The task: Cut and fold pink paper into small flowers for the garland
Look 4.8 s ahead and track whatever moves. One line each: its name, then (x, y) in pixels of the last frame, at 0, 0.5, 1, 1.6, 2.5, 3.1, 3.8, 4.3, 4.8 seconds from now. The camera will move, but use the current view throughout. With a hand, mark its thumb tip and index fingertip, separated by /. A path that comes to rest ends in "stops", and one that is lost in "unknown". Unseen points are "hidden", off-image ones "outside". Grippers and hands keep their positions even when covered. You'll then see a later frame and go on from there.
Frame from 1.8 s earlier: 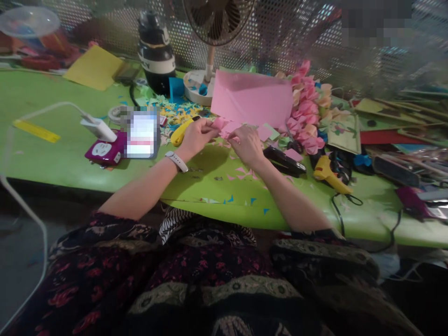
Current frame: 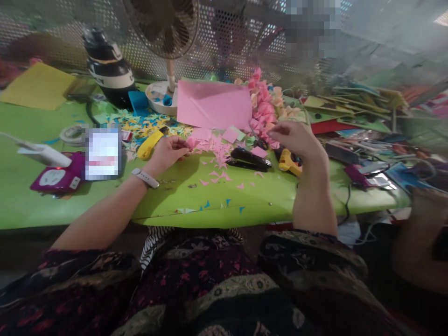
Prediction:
yellow hot glue gun: (288, 162) (287, 162) (272, 155) (235, 138) (219, 146) (219, 147) (219, 147) (219, 147) (297, 132)
left hand: (191, 151)/(189, 148) (190, 147)/(187, 146) (190, 144)/(186, 142) (188, 143)/(183, 143) (196, 145)/(186, 145) (196, 145)/(187, 145) (196, 146)/(187, 146) (196, 146)/(188, 147) (190, 142)/(182, 140)
right hand: (268, 135)/(269, 136) (290, 172)/(288, 163) unknown

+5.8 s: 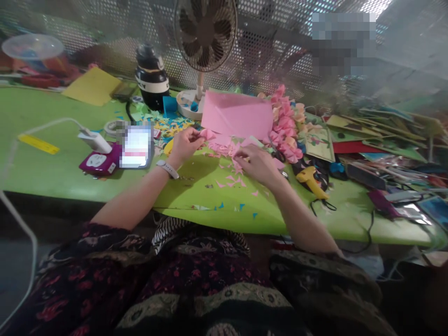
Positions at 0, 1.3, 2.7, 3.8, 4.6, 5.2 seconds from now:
folded pink paper flower: (206, 134) (212, 141) (217, 141) stops
left hand: (204, 140)/(201, 138) (210, 144)/(206, 145) (213, 146)/(208, 144) (219, 146)/(211, 149) stops
right hand: (238, 157)/(236, 160) (217, 154)/(214, 156) (212, 150)/(216, 153) (220, 145)/(221, 150) (221, 147)/(222, 151) (223, 145)/(228, 139)

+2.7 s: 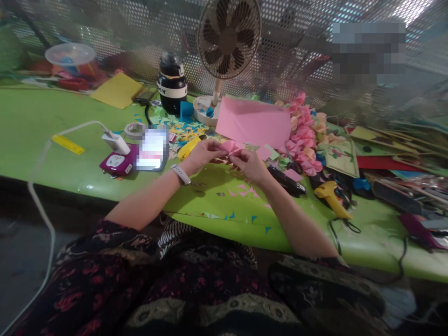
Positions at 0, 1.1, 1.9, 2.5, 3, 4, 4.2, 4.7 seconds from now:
left hand: (226, 154)/(222, 151) (233, 154)/(224, 156) (232, 156)/(226, 158) (234, 156)/(227, 158) (232, 159)/(231, 160) (228, 153)/(232, 154) (230, 154)/(226, 150) (230, 153)/(228, 152)
right hand: (225, 157)/(229, 160) (234, 153)/(235, 158) (235, 155)/(236, 159) (238, 153)/(243, 147) (237, 155)/(238, 147) (245, 150)/(237, 148) (243, 150)/(235, 149) (237, 151)/(233, 143)

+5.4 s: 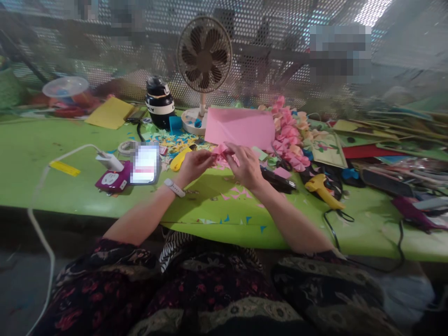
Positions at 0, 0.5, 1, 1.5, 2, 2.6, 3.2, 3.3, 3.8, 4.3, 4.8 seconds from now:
folded pink paper flower: (221, 150) (219, 152) (238, 130) (373, 91) (278, 139) hidden hidden hidden hidden hidden hidden
small pink paper square: hidden hidden (225, 152) (225, 152) (225, 152) (221, 150) (212, 164) (216, 164) (218, 164) (219, 162) (219, 166)
left hand: (218, 157)/(215, 158) (217, 153)/(213, 155) (219, 155)/(214, 157) (219, 162)/(217, 164) (223, 173)/(220, 177) (227, 178)/(223, 182) (218, 157)/(221, 157) (220, 161)/(222, 159) (220, 160)/(223, 155) (222, 171)/(227, 152) (224, 176)/(231, 157)
right hand: (227, 154)/(222, 143) (228, 156)/(224, 158) (244, 143)/(238, 144) (339, 115)/(335, 97) (271, 137)/(276, 146) (227, 154)/(229, 153) (222, 172)/(215, 170) (223, 170)/(219, 169) (218, 174)/(215, 174) (224, 166)/(227, 169) (222, 168)/(226, 171)

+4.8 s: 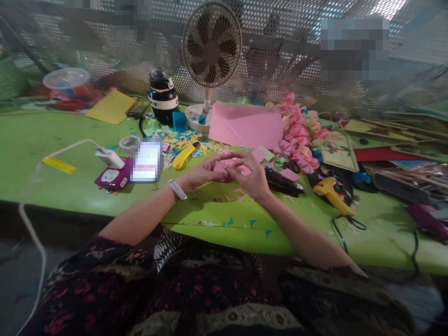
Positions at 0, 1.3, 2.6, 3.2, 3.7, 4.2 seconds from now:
left hand: (229, 177)/(237, 156) (230, 164)/(229, 165) (232, 169)/(230, 169) (230, 165)/(228, 164) (230, 165)/(227, 165) (227, 169)/(226, 157)
right hand: (227, 168)/(231, 171) (234, 161)/(238, 166) (231, 161)/(236, 168) (228, 165)/(231, 170) stops

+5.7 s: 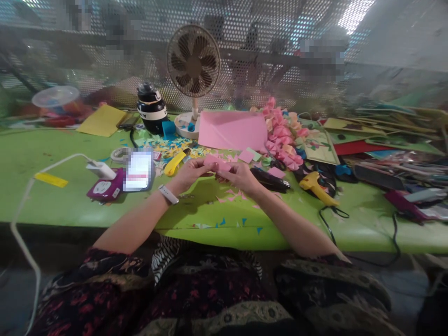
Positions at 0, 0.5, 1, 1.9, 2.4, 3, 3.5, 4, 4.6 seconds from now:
left hand: (218, 165)/(215, 167) (212, 160)/(210, 164) (213, 163)/(207, 167) (215, 172)/(220, 169) (218, 170)/(223, 169) (219, 170)/(220, 172) (221, 175)/(220, 177) stops
right hand: (213, 171)/(217, 177) (223, 167)/(218, 158) (219, 174)/(212, 172) (218, 165)/(220, 167) (218, 166)/(220, 168) (220, 164)/(223, 165) (219, 167)/(223, 169) (215, 168)/(228, 176) (216, 169)/(227, 178)

